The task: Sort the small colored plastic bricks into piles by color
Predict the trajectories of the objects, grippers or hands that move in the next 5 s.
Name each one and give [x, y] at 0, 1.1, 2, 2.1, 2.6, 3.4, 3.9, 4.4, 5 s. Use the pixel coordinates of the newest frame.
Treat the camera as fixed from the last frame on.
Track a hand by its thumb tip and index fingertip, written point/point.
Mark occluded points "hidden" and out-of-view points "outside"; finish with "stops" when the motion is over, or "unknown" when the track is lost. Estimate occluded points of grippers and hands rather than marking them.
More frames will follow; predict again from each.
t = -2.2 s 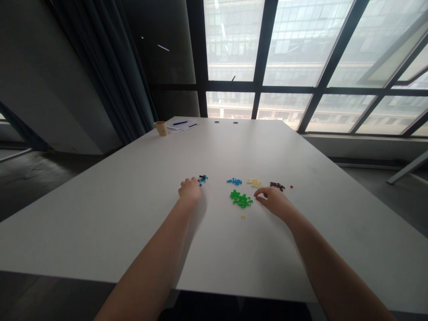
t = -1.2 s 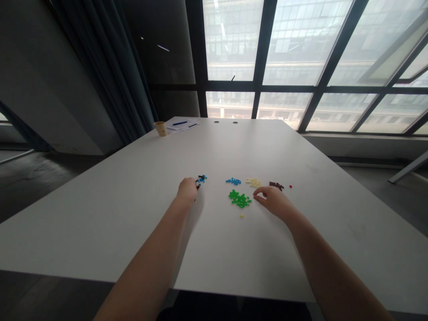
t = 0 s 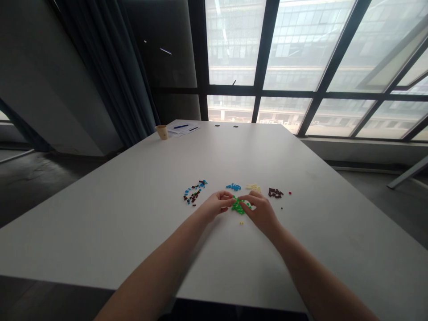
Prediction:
small blue brick: hidden hidden [236, 199] [236, 199] [239, 201] [241, 198] [236, 188] hidden hidden
left hand: [236, 200]/[232, 199] [202, 190]/[205, 191] [238, 198]/[236, 196] [239, 200]/[237, 198] [240, 200]/[238, 199] [222, 189]/[223, 189] [203, 189]/[205, 187] [200, 189]/[205, 187] [216, 191]/[220, 187]
right hand: [241, 202]/[237, 201] [251, 200]/[246, 200] [244, 200]/[239, 196] [241, 202]/[237, 197] [241, 202]/[238, 201] [244, 199]/[242, 198] [233, 189]/[230, 190] [237, 184]/[234, 184] [250, 196]/[246, 196]

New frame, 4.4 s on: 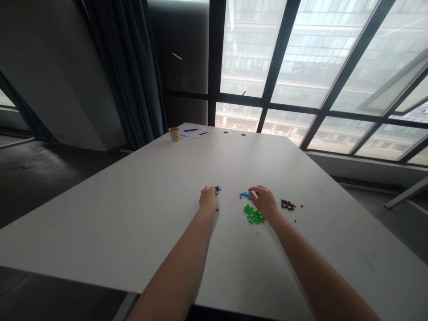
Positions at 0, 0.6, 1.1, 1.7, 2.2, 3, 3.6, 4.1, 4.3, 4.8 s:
small dark brown brick: hidden hidden [258, 209] [258, 209] [286, 205] hidden hidden hidden hidden hidden
long dark brown brick: hidden hidden hidden hidden hidden hidden hidden [241, 200] [252, 205] [260, 208]
left hand: [214, 194]/[218, 192] [231, 197]/[236, 194] [257, 210]/[259, 204] [258, 209]/[256, 202] [230, 198]/[231, 195] [214, 199]/[216, 197] [212, 202]/[216, 201] [243, 204]/[247, 200] [253, 208]/[256, 204] [257, 211]/[257, 206]
right hand: [252, 193]/[248, 192] [266, 205]/[262, 205] [261, 212]/[257, 208] [260, 211]/[258, 211] [287, 206]/[286, 209] [288, 202]/[286, 205] [287, 202]/[284, 204] [274, 206]/[270, 205] [262, 213]/[257, 208] [265, 210]/[262, 208]

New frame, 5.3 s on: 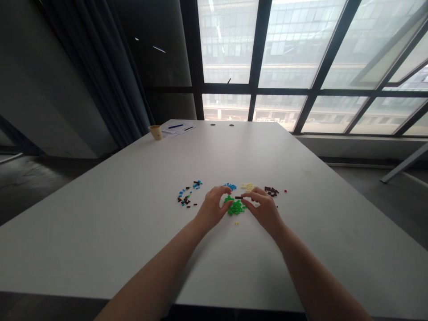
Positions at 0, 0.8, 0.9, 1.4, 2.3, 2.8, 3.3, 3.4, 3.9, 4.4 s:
long dark brown brick: [239, 198] [275, 194] [274, 194] hidden hidden hidden hidden hidden hidden hidden
small blue brick: hidden hidden hidden hidden [226, 193] [235, 202] [235, 202] [236, 202] [243, 194] [234, 189]
left hand: [230, 200]/[230, 193] [192, 198]/[187, 192] [188, 196]/[184, 192] [186, 197]/[188, 196] [226, 194]/[228, 194] [234, 202]/[234, 204] [235, 201]/[234, 202] [236, 202]/[234, 202] [210, 190]/[210, 188] [198, 189]/[200, 184]
right hand: [245, 198]/[243, 197] [275, 197]/[276, 197] [274, 196]/[276, 197] [276, 189]/[276, 193] [246, 197]/[242, 195] [238, 202]/[235, 200] [238, 203]/[236, 200] [238, 203]/[236, 200] [244, 195]/[242, 194] [234, 191]/[233, 189]

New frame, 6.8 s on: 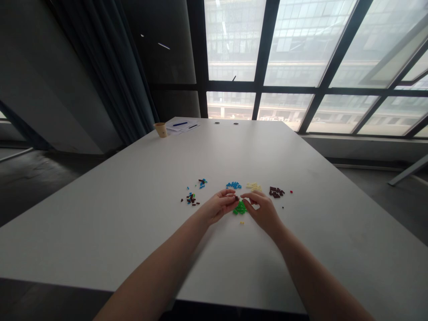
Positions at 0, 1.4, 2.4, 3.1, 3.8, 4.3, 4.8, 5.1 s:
small dark brown brick: [237, 198] [238, 198] [240, 198] [281, 197] hidden hidden hidden hidden
left hand: [237, 199]/[235, 192] [242, 202]/[237, 198] [241, 201]/[238, 200] [200, 205]/[193, 197] unknown
right hand: [245, 201]/[240, 199] [242, 202]/[239, 199] [243, 200]/[240, 199] [281, 200]/[282, 199] [275, 194]/[277, 196] [275, 192]/[277, 196] [266, 191]/[265, 195] [248, 199]/[243, 195]

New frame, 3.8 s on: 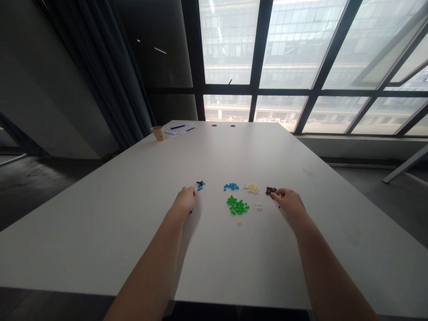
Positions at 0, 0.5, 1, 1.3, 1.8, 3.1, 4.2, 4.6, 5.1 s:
small dark brown brick: hidden hidden hidden [230, 193] [237, 200] [277, 195] hidden hidden hidden
long dark brown brick: hidden hidden hidden hidden hidden hidden [231, 195] [239, 198] [239, 199]
right hand: [272, 194]/[274, 196] [272, 192]/[274, 196] [263, 191]/[262, 195] [245, 199]/[241, 196] [240, 202]/[237, 200] [277, 195]/[278, 197] [242, 200]/[239, 195] stops

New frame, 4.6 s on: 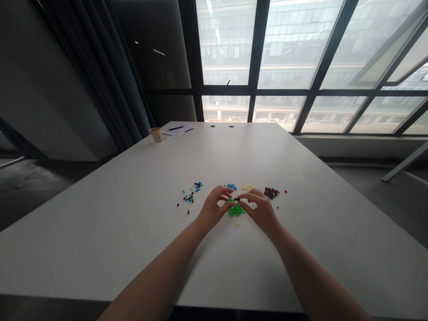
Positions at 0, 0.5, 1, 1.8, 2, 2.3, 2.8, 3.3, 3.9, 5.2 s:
long dark brown brick: [237, 199] [237, 200] [261, 188] [277, 195] hidden hidden hidden hidden hidden hidden
small dark brown brick: [189, 212] [189, 212] [189, 212] hidden hidden hidden [222, 198] [231, 200] [235, 202] [277, 192]
left hand: [234, 202]/[234, 194] [235, 202]/[237, 199] [227, 197]/[227, 191] [192, 211]/[196, 209] [191, 208]/[194, 207] [192, 208]/[197, 206] [224, 202]/[221, 198] [233, 202]/[228, 195] [236, 204]/[231, 197] [186, 203]/[187, 202]
right hand: [241, 202]/[238, 199] [241, 202]/[238, 199] [262, 192]/[262, 191] [277, 196]/[278, 197] [276, 191]/[277, 193] [273, 190]/[273, 192] [256, 195]/[254, 196] [245, 200]/[242, 199] [238, 203]/[236, 204] [278, 193]/[279, 193]

